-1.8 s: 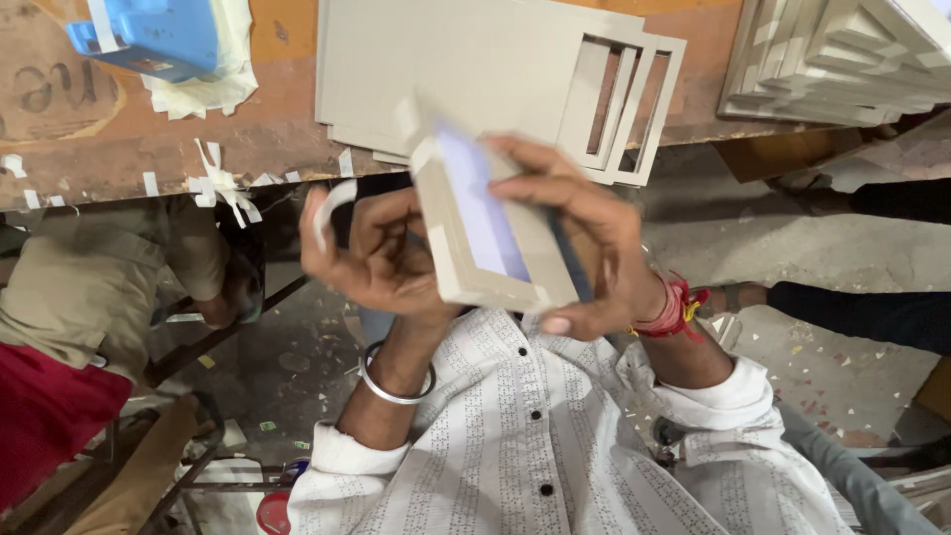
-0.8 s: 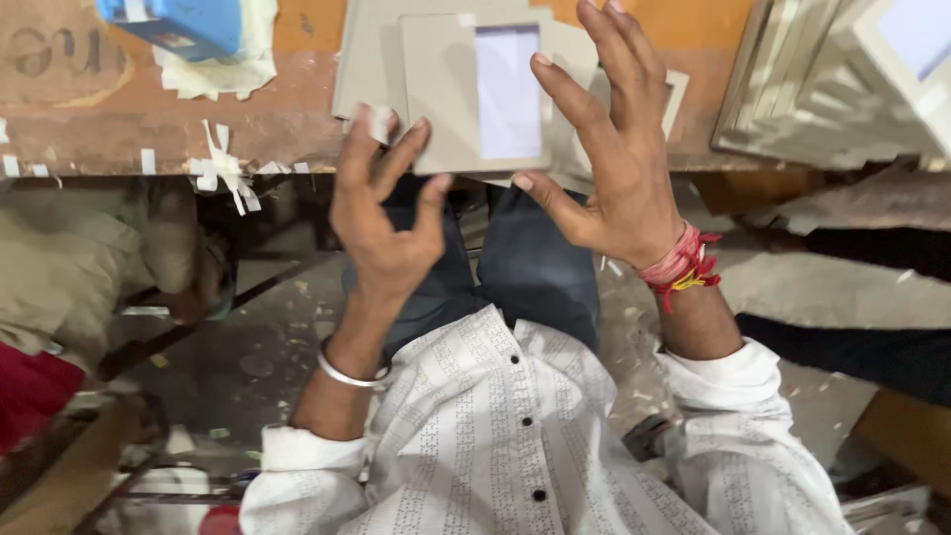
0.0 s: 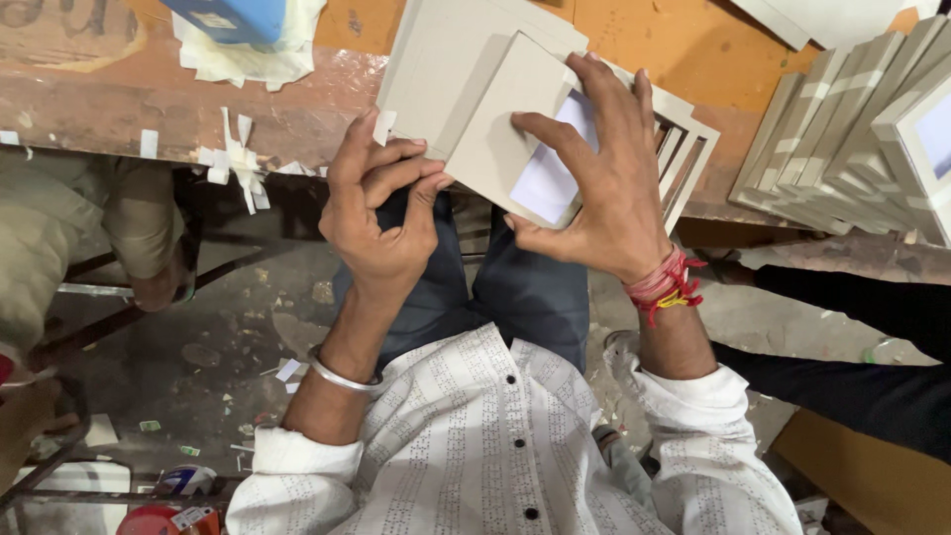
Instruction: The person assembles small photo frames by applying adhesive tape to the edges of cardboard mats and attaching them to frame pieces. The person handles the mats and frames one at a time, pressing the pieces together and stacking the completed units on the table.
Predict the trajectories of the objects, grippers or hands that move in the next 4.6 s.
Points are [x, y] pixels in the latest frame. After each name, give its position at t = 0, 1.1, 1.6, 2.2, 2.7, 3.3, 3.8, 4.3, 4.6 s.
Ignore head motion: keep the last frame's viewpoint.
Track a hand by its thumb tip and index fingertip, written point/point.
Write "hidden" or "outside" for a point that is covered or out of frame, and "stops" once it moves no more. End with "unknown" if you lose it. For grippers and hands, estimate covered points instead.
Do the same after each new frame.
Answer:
folded grey cardboard window frame: [532, 134] [525, 138] [535, 151] [538, 169] [541, 227] [585, 195] [548, 130] [605, 98] outside
strip of white tape: [385, 126] [384, 151] [421, 212] [492, 217] [527, 329] [528, 244] hidden hidden hidden
left hand: [445, 165]/[365, 111] [438, 175]/[364, 146] [443, 228]/[421, 202] [502, 221]/[487, 239] [527, 304]/[501, 286] [540, 264]/[520, 242] [459, 186]/[449, 168] [507, 283]/[504, 269] [510, 271]/[505, 258]
right hand: [515, 222]/[522, 118] [531, 216]/[546, 195] [539, 232]/[554, 209] [543, 246]/[552, 212] [567, 337]/[565, 291] [542, 269]/[608, 218] [561, 235]/[606, 188] [620, 195]/[637, 176] [875, 187]/[914, 172]

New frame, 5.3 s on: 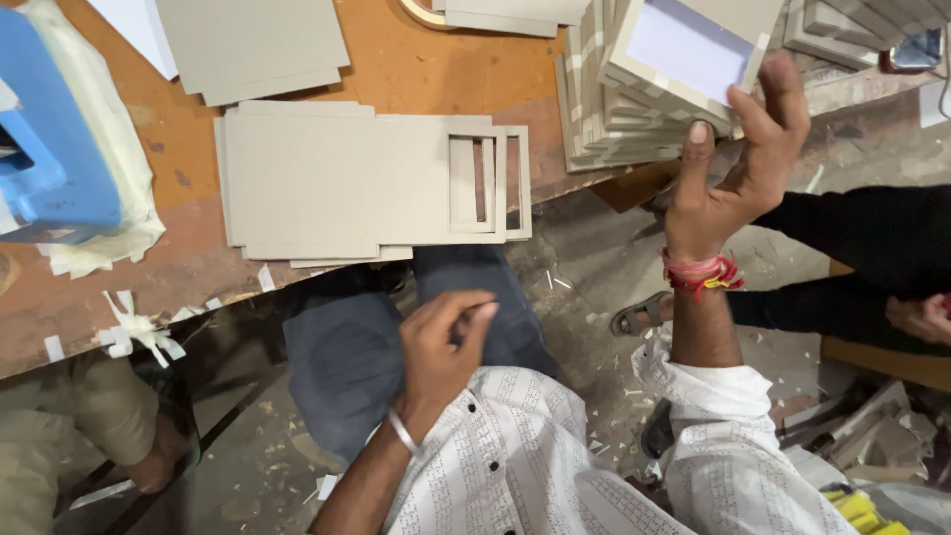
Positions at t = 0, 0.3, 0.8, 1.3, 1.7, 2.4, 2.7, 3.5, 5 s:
folded grey cardboard window frame: [701, 30] [689, 50] [696, 71] [695, 50] stops
grey and white cardboard window blank: [364, 178] [364, 178] [364, 178] [384, 191] [436, 305] [427, 302] [426, 297] [360, 312] [374, 316]
stack of taped cardboard frames: [632, 104] [632, 104] [646, 133] [632, 103] stops
left hand: [488, 305]/[484, 298] [575, 182]/[533, 101] [630, 191]/[615, 111] [423, 255]/[427, 233] [386, 358]/[378, 331] [407, 325]/[405, 296] [416, 326]/[415, 303] [425, 366]/[422, 360] [435, 352]/[431, 334]
right hand: [698, 118]/[731, 86] [705, 126]/[774, 77] [714, 139]/[759, 114] [564, 247]/[575, 232] [511, 308]/[522, 277] [455, 330]/[485, 274] [447, 319]/[496, 257] [435, 350]/[436, 301] [478, 344]/[460, 309]

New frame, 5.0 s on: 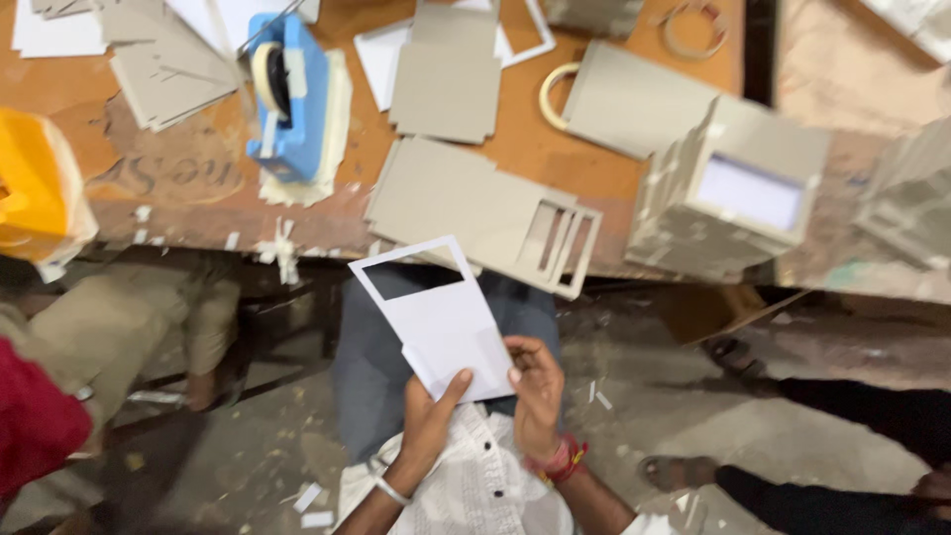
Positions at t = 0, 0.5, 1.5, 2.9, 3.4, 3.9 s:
grey and white cardboard window blank: [438, 320] [508, 287] [469, 288] [464, 273] [505, 188] [519, 180]
left hand: [468, 371]/[468, 362] [498, 348]/[495, 347] [446, 345]/[443, 340] [441, 332]/[450, 331] [470, 314]/[479, 292] [479, 246]/[477, 239]
right hand: [510, 366]/[505, 337] [529, 365]/[525, 349] [477, 377]/[478, 337] [477, 374]/[493, 333] [503, 309]/[523, 302] [479, 252]/[497, 195]

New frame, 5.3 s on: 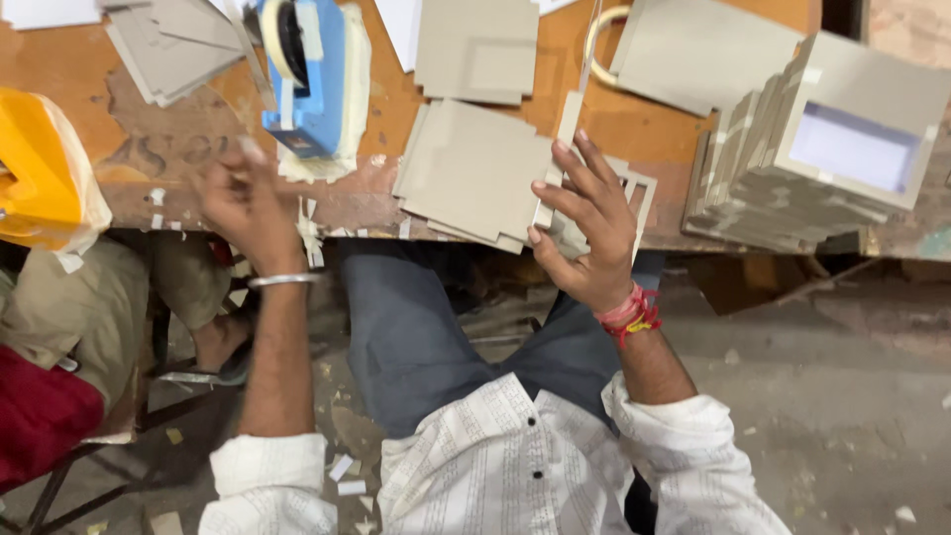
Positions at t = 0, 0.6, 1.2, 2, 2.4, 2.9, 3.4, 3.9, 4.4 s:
grey and white cardboard window blank: [569, 126] [572, 132] [577, 135] [569, 138] [568, 141] [571, 142] [577, 146] [588, 138] [588, 136]
strip of white tape: [250, 150] [224, 137] [196, 43] [240, 123] [217, 115] [233, 115] [236, 130] [509, 201] [508, 186]
strip of white tape: hidden hidden hidden [287, 121] [287, 121] [290, 134] [294, 159] [566, 224] [568, 218]
left hand: [263, 140]/[257, 149] [278, 158]/[190, 133] [283, 86]/[210, 54] [283, 149]/[234, 122] [259, 129]/[220, 116] [295, 152]/[236, 117] [306, 163]/[235, 134] [553, 245]/[506, 190] [555, 227]/[507, 178]
right hand: [536, 221]/[540, 184] [530, 224]/[534, 187] [538, 225]/[545, 190] [531, 220]/[544, 187] [532, 218]/[543, 184] [533, 216]/[547, 182] [539, 226]/[554, 192] [549, 240]/[556, 196] [543, 235]/[553, 194]

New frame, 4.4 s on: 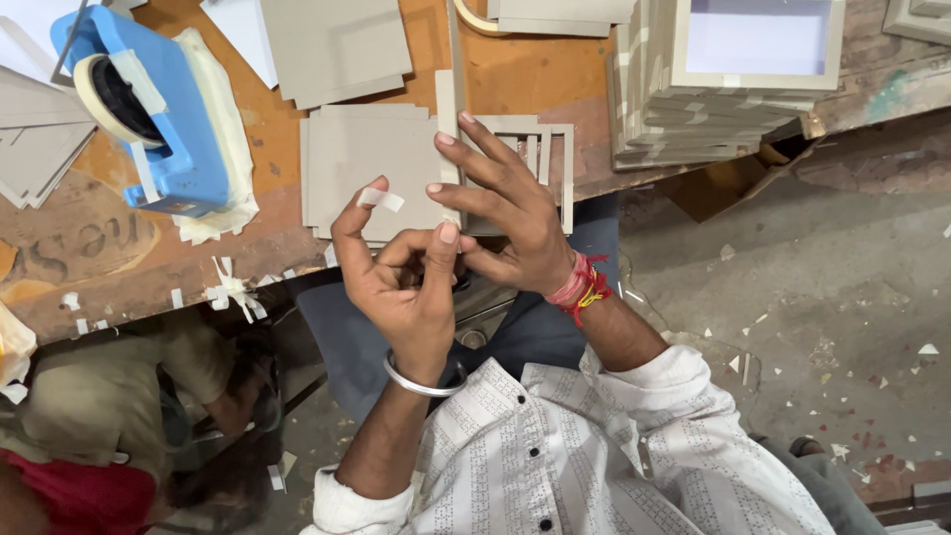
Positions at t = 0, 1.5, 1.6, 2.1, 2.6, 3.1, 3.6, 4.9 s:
grey and white cardboard window blank: [449, 111] [457, 112] [463, 107] [411, 145] [477, 168] [457, 166] [451, 160] [445, 155]
strip of white tape: [380, 199] [386, 163] [371, 180] [397, 317] [368, 322] [388, 306] [440, 274] [454, 254]
left hand: [448, 227]/[378, 190] [439, 189]/[384, 161] [418, 204]/[372, 179] [430, 326]/[396, 312] [430, 301]/[359, 296] [447, 273]/[370, 264] [440, 285]/[445, 293] [449, 274]/[427, 280]
right hand: [443, 235]/[434, 191] [460, 227]/[453, 165] [450, 234]/[461, 168] [446, 273]/[444, 245] [463, 263]/[471, 261] [461, 269]/[469, 247] [457, 266]/[439, 243] [459, 256]/[465, 236]

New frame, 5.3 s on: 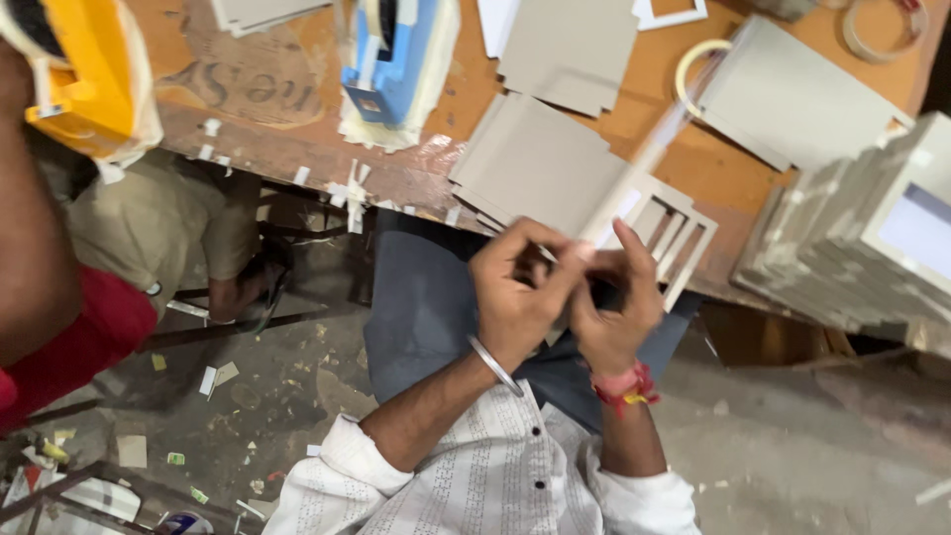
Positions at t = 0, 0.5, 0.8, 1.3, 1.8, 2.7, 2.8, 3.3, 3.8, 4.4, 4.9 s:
grey and white cardboard window blank: [632, 178] [606, 215] [565, 317] [592, 211] [586, 219] [597, 178] [595, 178] [599, 180] [602, 180] [600, 185] [590, 179]
strip of white tape: hidden hidden hidden hidden hidden hidden hidden [370, 71] [356, 104] [310, 105] [448, 175]
left hand: [585, 251]/[560, 250] [525, 288]/[518, 285] [537, 306]/[536, 295] [553, 260]/[539, 219] [561, 270]/[539, 239] [534, 218]/[524, 206] [533, 215]/[524, 203] [363, 102]/[345, 90] [358, 110]/[350, 115] [348, 126]/[301, 94] [503, 225]/[445, 182]
right hand: [577, 268]/[613, 232] [599, 273]/[642, 240] [576, 288]/[593, 270] [629, 192]/[630, 173] [611, 207]/[620, 181] [569, 237]/[579, 226] [568, 235]/[579, 225] [567, 225]/[577, 218] [567, 225]/[578, 218] [567, 233]/[578, 228] [561, 236]/[570, 230]

